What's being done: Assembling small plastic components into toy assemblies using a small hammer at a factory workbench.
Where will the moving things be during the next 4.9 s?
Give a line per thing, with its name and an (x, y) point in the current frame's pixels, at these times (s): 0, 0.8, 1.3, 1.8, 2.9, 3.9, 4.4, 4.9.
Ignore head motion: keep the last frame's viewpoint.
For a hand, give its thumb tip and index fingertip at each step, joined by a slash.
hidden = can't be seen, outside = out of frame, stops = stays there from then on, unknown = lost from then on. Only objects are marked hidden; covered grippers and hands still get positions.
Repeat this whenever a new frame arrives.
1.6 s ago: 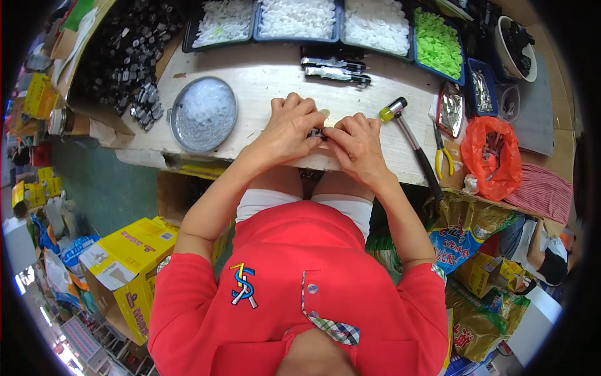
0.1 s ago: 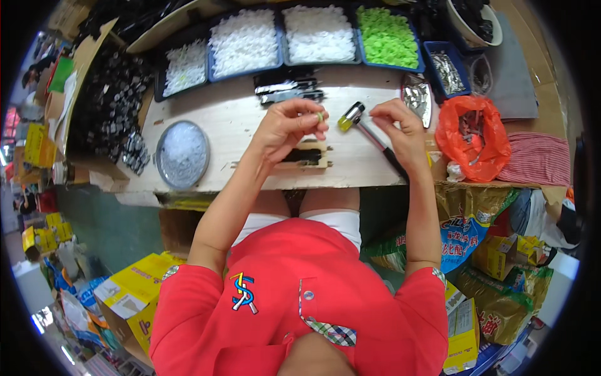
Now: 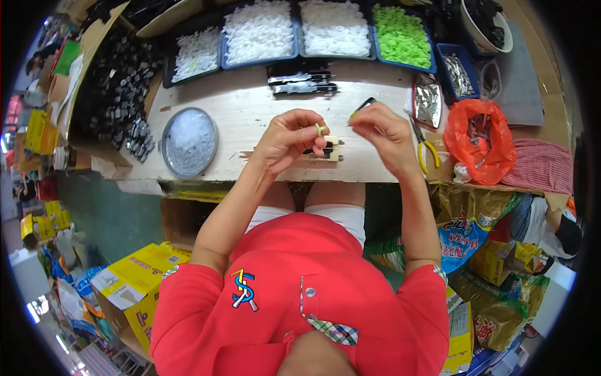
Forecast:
small green plastic gear: (318, 130) (291, 156) (297, 155) (293, 150) (293, 137) (295, 144) stops
small metal pin: (350, 123) (301, 149) (300, 153) hidden hidden hidden hidden hidden
left hand: (313, 129)/(318, 120) (289, 154)/(293, 149) (295, 161)/(294, 144) (293, 156)/(292, 141) (295, 154)/(295, 149) (303, 154)/(305, 144) (200, 64)/(195, 57) (176, 61)/(178, 56)
right hand: (359, 128)/(355, 123) (312, 145)/(306, 142) (307, 151)/(300, 145) (306, 156)/(305, 150) (310, 151)/(306, 149) (473, 149)/(476, 145) (469, 127)/(474, 125) (474, 133)/(479, 128)

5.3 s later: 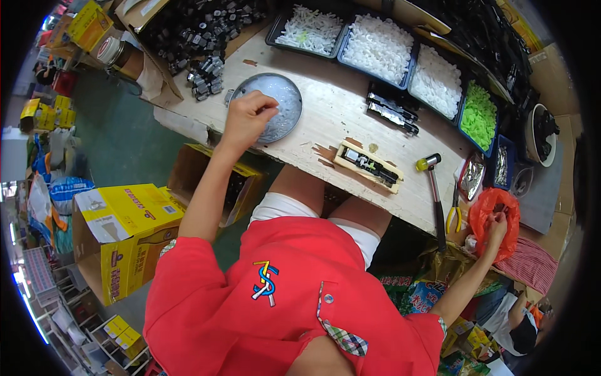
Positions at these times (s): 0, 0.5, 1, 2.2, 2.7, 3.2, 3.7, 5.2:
small white plastic piece: (300, 47) (315, 86) (332, 134) (360, 164) hidden hidden hidden hidden
flat gray metal strip: hidden (491, 203) (380, 161) (379, 173) (391, 175) (385, 174) stops
left hand: (276, 109)/(276, 104) (292, 109)/(292, 105) (325, 128)/(330, 123) (365, 153)/(369, 156) (365, 170)/(370, 159) (364, 170)/(370, 158) (365, 170)/(369, 158) (363, 171)/(363, 169)
right hand: (491, 215)/(493, 216) (490, 203)/(494, 199) (381, 169)/(386, 160) (382, 182)/(384, 171) (405, 184)/(401, 181) (396, 182)/(394, 180) (397, 181)/(395, 180) (391, 177)/(395, 180)

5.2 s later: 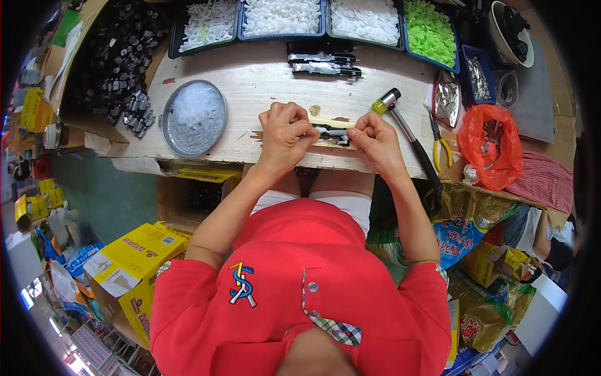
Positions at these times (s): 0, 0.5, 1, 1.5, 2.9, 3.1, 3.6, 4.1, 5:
small hammer with yellow and black head: (407, 131) (407, 131) (407, 131) (407, 131) (407, 131) (407, 131) (398, 131) (362, 152) (339, 127)
black plastic toy cover: hidden hidden hidden hidden (295, 129) (303, 129) (322, 129) (324, 129) (313, 127)
left hand: (314, 139)/(313, 136) (312, 141)/(310, 139) (313, 144)/(312, 142) (315, 140)/(312, 134) (289, 141)/(293, 117) (291, 140)/(299, 118) (291, 136)/(318, 131) (293, 136)/(323, 127) (290, 133)/(301, 115)
right hand: (350, 133)/(356, 134) (356, 118)/(360, 120) outside outside (305, 139)/(300, 119) (320, 134)/(318, 115) (395, 133)/(395, 122) (365, 155)/(369, 145) (341, 125)/(349, 127)

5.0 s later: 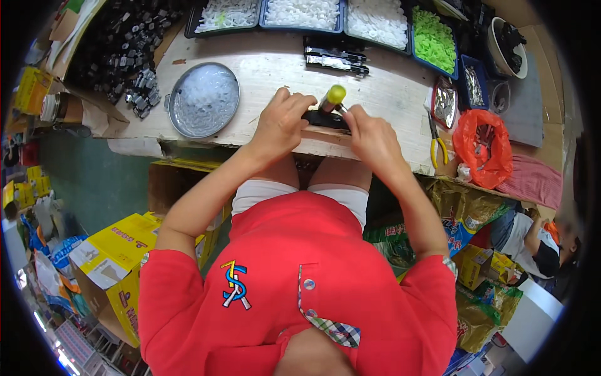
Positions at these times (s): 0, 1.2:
small hammer with yellow and black head: (349, 118) (396, 125)
black plastic toy body: (324, 122) (335, 83)
black plastic toy cover: (322, 117) (334, 81)
left hand: (299, 122)/(312, 104) (320, 90)/(326, 82)
right hand: (351, 116)/(356, 119) (401, 86)/(402, 77)

